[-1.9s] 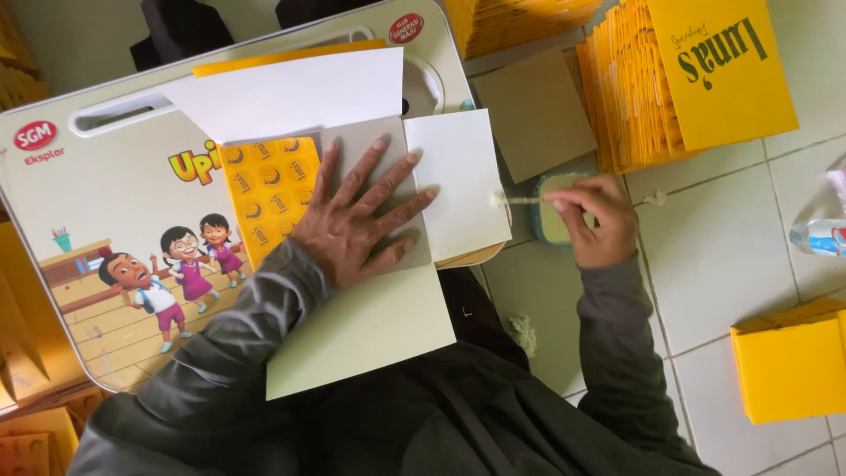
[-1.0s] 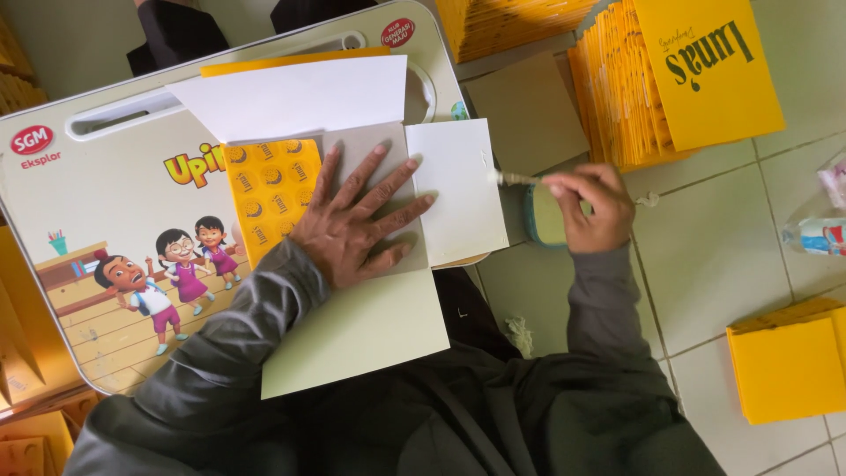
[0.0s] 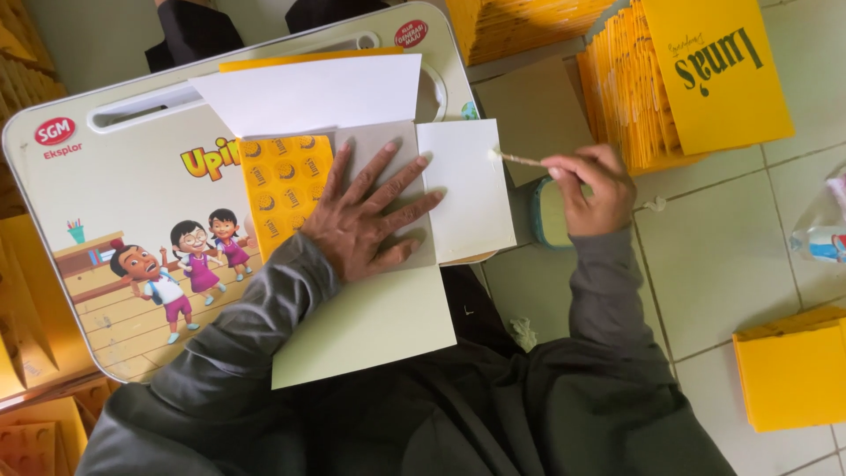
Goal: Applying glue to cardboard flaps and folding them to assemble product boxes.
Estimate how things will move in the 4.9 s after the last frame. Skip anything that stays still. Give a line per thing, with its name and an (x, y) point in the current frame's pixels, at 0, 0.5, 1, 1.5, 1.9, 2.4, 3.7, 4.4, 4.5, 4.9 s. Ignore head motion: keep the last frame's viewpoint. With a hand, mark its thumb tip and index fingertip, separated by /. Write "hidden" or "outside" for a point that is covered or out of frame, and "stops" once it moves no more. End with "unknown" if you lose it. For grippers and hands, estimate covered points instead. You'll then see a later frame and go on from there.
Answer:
thin wooden glue stick: (525, 161) (528, 245) (503, 256) (492, 260) (489, 259) (533, 164) (493, 121) (510, 119) (502, 118) (583, 130)
yellow cardboard doughnut box with white flaps: (370, 197) (367, 194) (367, 195) (365, 195) (366, 194) (364, 196) (348, 204) stops
right hand: (558, 163)/(548, 160) (554, 261)/(544, 251) (531, 271)/(520, 262) (518, 276)/(507, 264) (511, 276)/(502, 266) (566, 178)/(560, 169) (523, 120)/(512, 119) (542, 118)/(532, 119) (528, 115)/(518, 116) (601, 149)/(605, 133)

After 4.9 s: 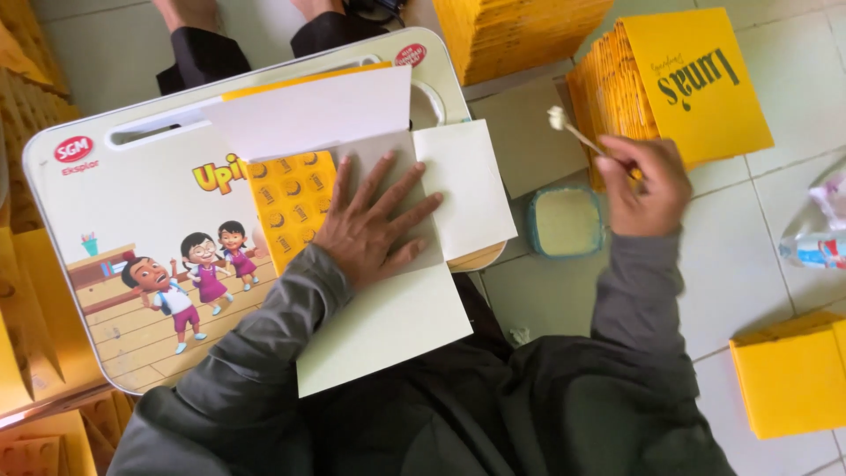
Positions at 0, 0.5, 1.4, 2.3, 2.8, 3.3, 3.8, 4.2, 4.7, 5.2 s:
thin wooden glue stick: (583, 139) (574, 230) (565, 241) (480, 138) (473, 141) (516, 130) (588, 155) (615, 239) (610, 245) (607, 245)
right hand: (601, 157)/(604, 141) (588, 240)/(584, 234) (580, 252)/(578, 245) (509, 147)/(499, 143) (501, 149)/(489, 144) (542, 143)/(535, 134) (603, 178)/(605, 167) (621, 252)/(626, 246) (617, 257)/(618, 253) (620, 260)/(619, 256)

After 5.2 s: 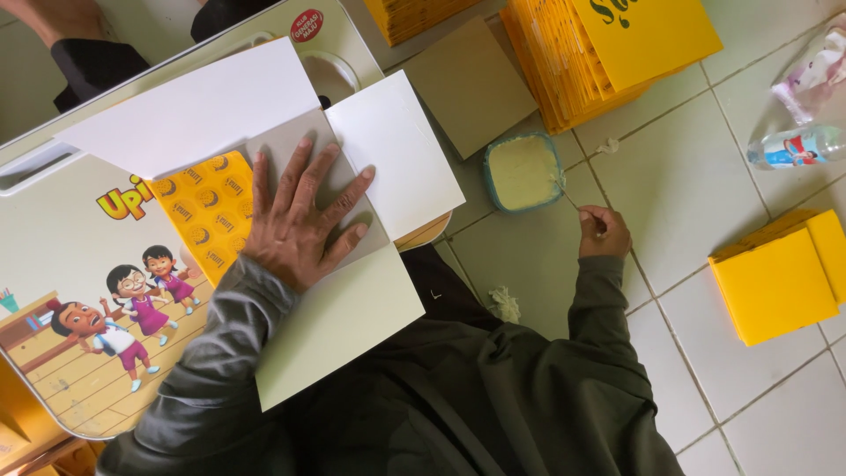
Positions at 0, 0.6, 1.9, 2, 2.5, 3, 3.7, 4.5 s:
thin wooden glue stick: (571, 201) (576, 190) (543, 223) stops
yellow cardboard doughnut box with white flaps: (296, 201) (298, 200) (288, 211) (285, 215) (273, 218) (280, 217) stops
left hand: (361, 225)/(374, 173) (361, 224)/(375, 173) (352, 223)/(335, 159) (348, 223)/(333, 161) (266, 195)/(255, 143) (337, 208)/(325, 154) (340, 211)/(325, 154) (351, 225)/(328, 156)
right hand: (586, 214)/(585, 211) (583, 205)/(584, 203) (415, 199)/(404, 168) (388, 246)/(378, 167) (361, 219)/(335, 173) (357, 217)/(332, 169) (354, 196)/(340, 138) (371, 215)/(356, 168)

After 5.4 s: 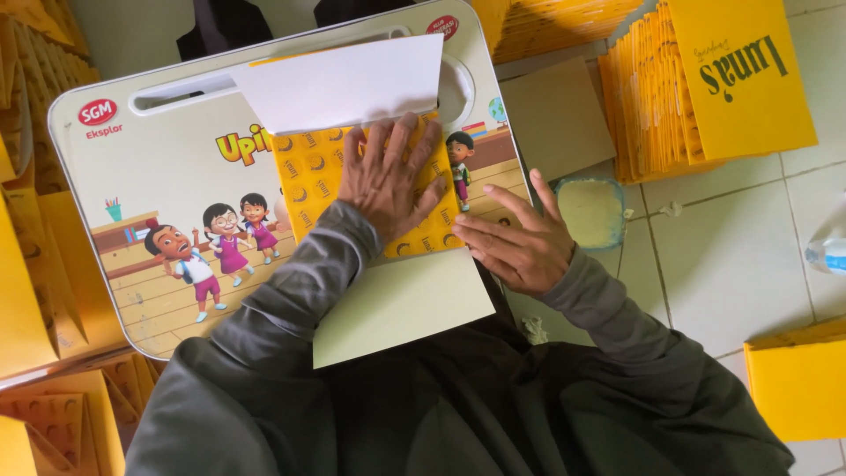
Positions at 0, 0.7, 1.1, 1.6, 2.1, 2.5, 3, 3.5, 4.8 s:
yellow cardboard doughnut box with white flaps: (368, 190) (369, 188) (366, 190) (377, 190) (371, 182) (374, 182) (379, 184) (375, 182) (350, 177)
left hand: (435, 179)/(432, 126) (427, 172)/(423, 127) (429, 173)/(423, 126) (403, 216)/(395, 147) (359, 260)/(342, 195) (356, 247)/(334, 210) (362, 202)/(371, 171) (348, 116)/(358, 110) (203, 257)/(188, 201)
right hand: (474, 249)/(453, 225) (451, 169)/(435, 138) (448, 161)/(432, 122) (440, 189)/(428, 136) (438, 185)/(429, 128) (440, 186)/(425, 133) (443, 184)/(427, 135) (441, 184)/(429, 133) (664, 255)/(669, 235)

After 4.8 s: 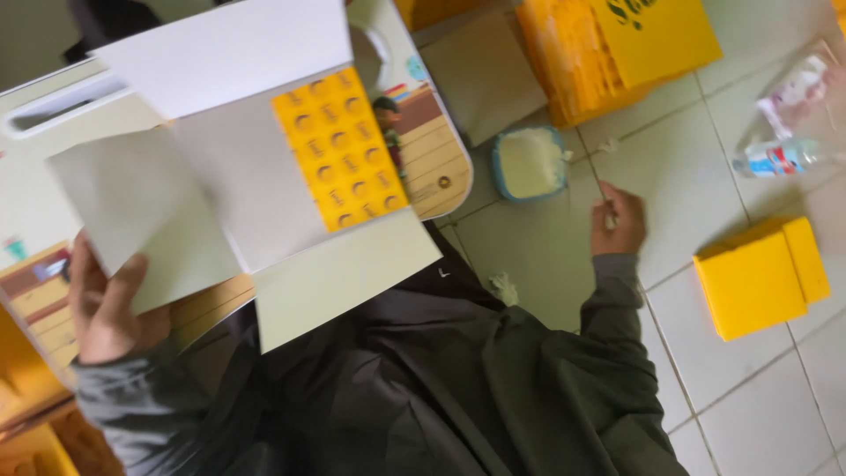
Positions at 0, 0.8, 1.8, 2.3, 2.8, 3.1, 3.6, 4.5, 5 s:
thin wooden glue stick: (570, 186) (563, 186) (567, 186) (583, 163) (531, 162) (540, 157) (548, 167) (174, 127) (139, 131)
yellow cardboard doughnut box with white flaps: (284, 172) (277, 181) (285, 180) (285, 183) (295, 177) (294, 178) (302, 172) (302, 178) (292, 176)
left hand: (138, 273)/(110, 218) (129, 296)/(114, 236) (132, 295)/(116, 239) (129, 298)/(115, 250) (125, 280)/(121, 250) (100, 273)/(124, 247) (104, 263)/(137, 225) (133, 252)/(140, 202) (117, 255)/(124, 204)
right hand: (600, 206)/(602, 185) (564, 200)/(562, 195) (567, 197)/(568, 197) (591, 183)/(594, 173) (540, 164)/(538, 161) (552, 163)/(553, 161) (561, 175)/(562, 172) (188, 118)/(169, 116) (147, 121)/(123, 120)

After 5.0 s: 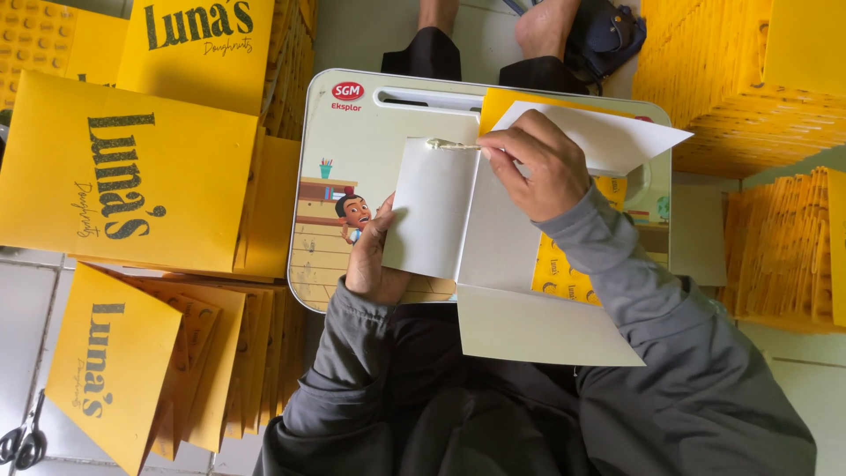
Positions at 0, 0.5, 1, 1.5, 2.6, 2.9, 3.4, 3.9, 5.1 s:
thin wooden glue stick: (464, 147) (471, 145) (462, 145) (490, 153) (489, 148) (464, 140) (484, 150) (451, 147) (443, 169)
left hand: (389, 219)/(403, 183) (392, 216)/(404, 182) (388, 218)/(401, 171) (403, 213)/(427, 159) (408, 161)/(414, 126) (410, 161)/(414, 129) (405, 168)/(405, 135) (397, 232)/(402, 175) (384, 239)/(405, 175)
right hand: (488, 147)/(477, 141) (500, 146)/(490, 140) (493, 148)/(480, 141) (520, 160)/(509, 149) (518, 154)/(507, 146) (493, 142)/(483, 135) (514, 160)/(506, 146) (478, 156)/(476, 145) (467, 176)/(465, 168)

